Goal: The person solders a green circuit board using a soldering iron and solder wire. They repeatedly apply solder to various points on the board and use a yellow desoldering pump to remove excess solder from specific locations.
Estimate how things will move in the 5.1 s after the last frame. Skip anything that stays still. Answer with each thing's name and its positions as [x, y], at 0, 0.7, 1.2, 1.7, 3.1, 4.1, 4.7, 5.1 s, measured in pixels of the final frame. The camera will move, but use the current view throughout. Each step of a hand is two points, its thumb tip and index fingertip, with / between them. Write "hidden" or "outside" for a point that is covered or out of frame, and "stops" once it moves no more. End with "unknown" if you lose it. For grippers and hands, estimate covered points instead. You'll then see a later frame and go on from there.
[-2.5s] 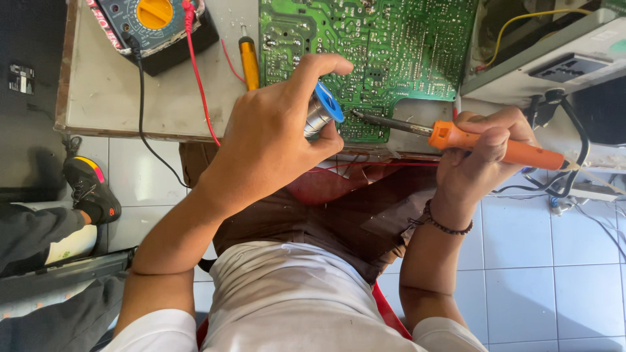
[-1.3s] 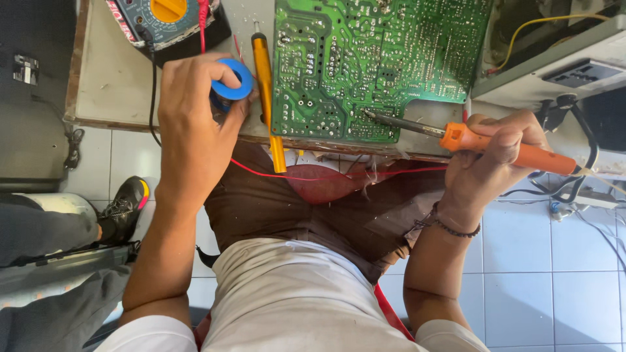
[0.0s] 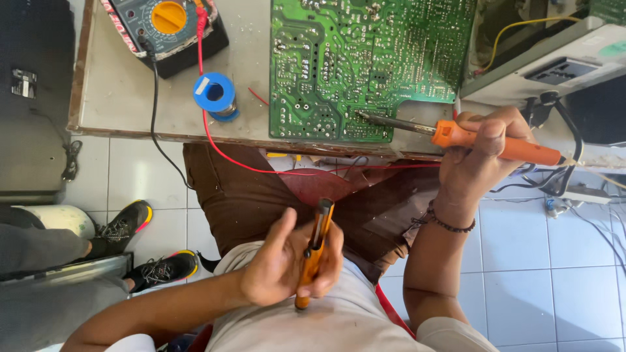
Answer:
yellow desoldering pump: [315, 252] [289, 235] [257, 82] [302, 89] [146, 149] [121, 140] [87, 122] [86, 119]
left hand: [291, 212]/[329, 255] [285, 208]/[289, 234] [293, 113]/[262, 52] [355, 94]/[336, 89] [89, 240]/[184, 161] [77, 146]/[117, 141] [32, 114]/[115, 130] [46, 107]/[88, 106]
right hand: [496, 124]/[479, 138] [502, 123]/[478, 136] [500, 131]/[480, 141] [496, 129]/[477, 144] [499, 125]/[490, 136] [497, 127]/[491, 133] [498, 118]/[484, 131] [498, 114]/[483, 132]

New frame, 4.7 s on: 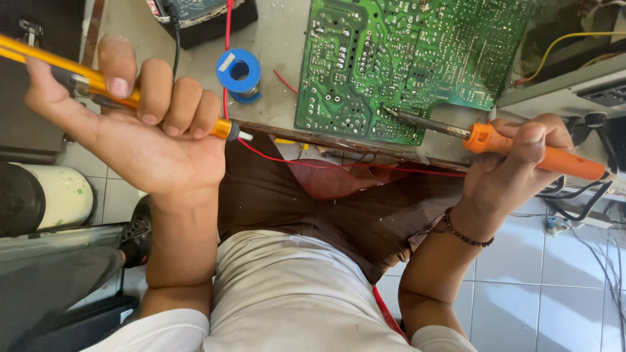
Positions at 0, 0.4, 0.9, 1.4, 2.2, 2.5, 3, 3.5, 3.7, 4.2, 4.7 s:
yellow desoldering pump: [103, 86] [100, 82] [119, 86] [129, 86] [348, 82] [343, 77] [331, 76] [337, 69] [345, 70] [428, 77] [168, 87]
left hand: [41, 69]/[130, 98] [57, 63]/[104, 67] [84, 65]/[124, 67] [44, 99]/[134, 54] [383, 116]/[394, 67] [378, 110]/[390, 68] [369, 104]/[378, 72] [375, 102]/[388, 65] [379, 103]/[390, 65] [422, 113]/[443, 59] [74, 135]/[146, 91]
right hand: [541, 131]/[518, 142] [540, 126]/[517, 143] [540, 127]/[515, 140] [536, 129]/[518, 141] [520, 126]/[513, 149] [519, 124]/[513, 154] [518, 125]/[514, 154] [520, 122]/[508, 146] [520, 122]/[504, 146] [522, 129]/[518, 147] [534, 129]/[528, 148]

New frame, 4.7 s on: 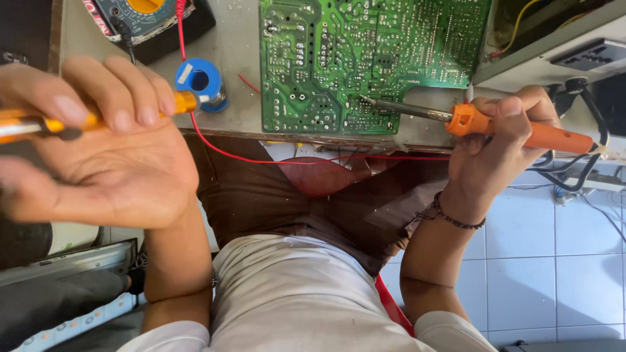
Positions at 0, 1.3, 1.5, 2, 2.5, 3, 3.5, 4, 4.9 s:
orange soldering iron: [475, 123] [502, 99] [490, 120] [488, 135] [551, 97] [500, 116] [479, 129] stops
blue solder wire spool: [202, 83] [184, 102] [239, 182] [356, 193] [303, 168] [282, 120] [287, 123] [299, 120] [305, 119]
yellow desoldering pump: [83, 117] outside outside hidden hidden hidden hidden hidden hidden
left hand: outside/[82, 120] [212, 99]/[166, 73] [256, 198]/[233, 150] [366, 231]/[371, 135] [350, 169]/[336, 163] [324, 125]/[301, 109] [320, 125]/[302, 111] [327, 124]/[310, 107] [331, 126]/[315, 108]
right hand: [510, 103]/[507, 123] [508, 141]/[525, 126] [474, 179]/[485, 169] [424, 192]/[459, 194] [478, 153]/[517, 155] [541, 129]/[522, 120] [515, 111]/[512, 136] [504, 104]/[504, 133] [506, 105]/[505, 134]

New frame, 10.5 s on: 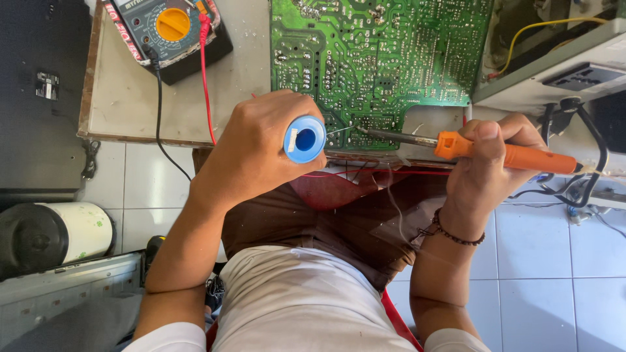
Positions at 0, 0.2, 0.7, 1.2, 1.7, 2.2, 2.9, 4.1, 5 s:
orange soldering iron: [463, 148] [463, 148] [462, 148] [468, 149] [465, 150] [463, 151] [466, 151] [483, 159] [490, 165]
blue solder wire spool: [305, 139] [306, 140] [314, 139] [323, 140] [326, 141] [329, 139] [226, 101] [231, 83] hidden
left hand: [323, 145]/[311, 132] [324, 146]/[312, 134] [325, 143]/[318, 130] [329, 142]/[324, 131] [329, 142]/[324, 131] [329, 142]/[326, 130] [228, 115]/[223, 80] [243, 83]/[236, 56] [262, 78]/[270, 31]
right hand: [488, 125]/[485, 148] [491, 128]/[491, 149] [489, 128]/[486, 149] [496, 124]/[491, 153] [495, 126]/[496, 154] [493, 124]/[496, 155] [490, 134]/[498, 161] [524, 152]/[502, 164] [536, 169]/[511, 178]

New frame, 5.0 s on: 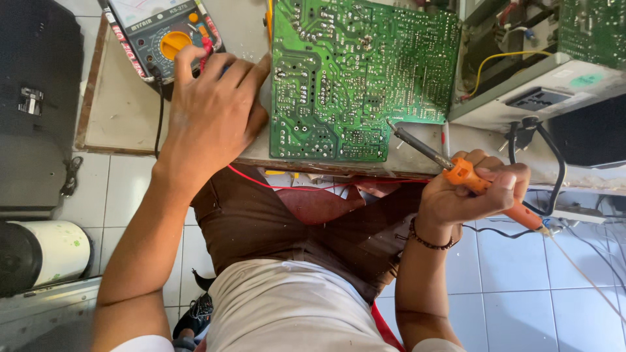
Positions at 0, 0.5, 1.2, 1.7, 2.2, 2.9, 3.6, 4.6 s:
orange soldering iron: [466, 176] [464, 174] [458, 167] [453, 167] stops
yellow desoldering pump: [270, 20] [270, 20] [245, 48] [255, 41] outside [304, 44] [290, 184] [329, 110]
left hand: [261, 96]/[269, 55] [270, 65]/[254, 65] [244, 53]/[254, 34] [267, 62]/[235, 60] [240, 14]/[240, 16] [348, 99]/[349, 78] unknown
right hand: [505, 178]/[484, 188] [503, 174]/[482, 183] [490, 162]/[479, 182] [484, 160]/[478, 186] [485, 162]/[475, 181] [485, 163]/[474, 183] [485, 164]/[475, 186] [486, 164]/[468, 183]

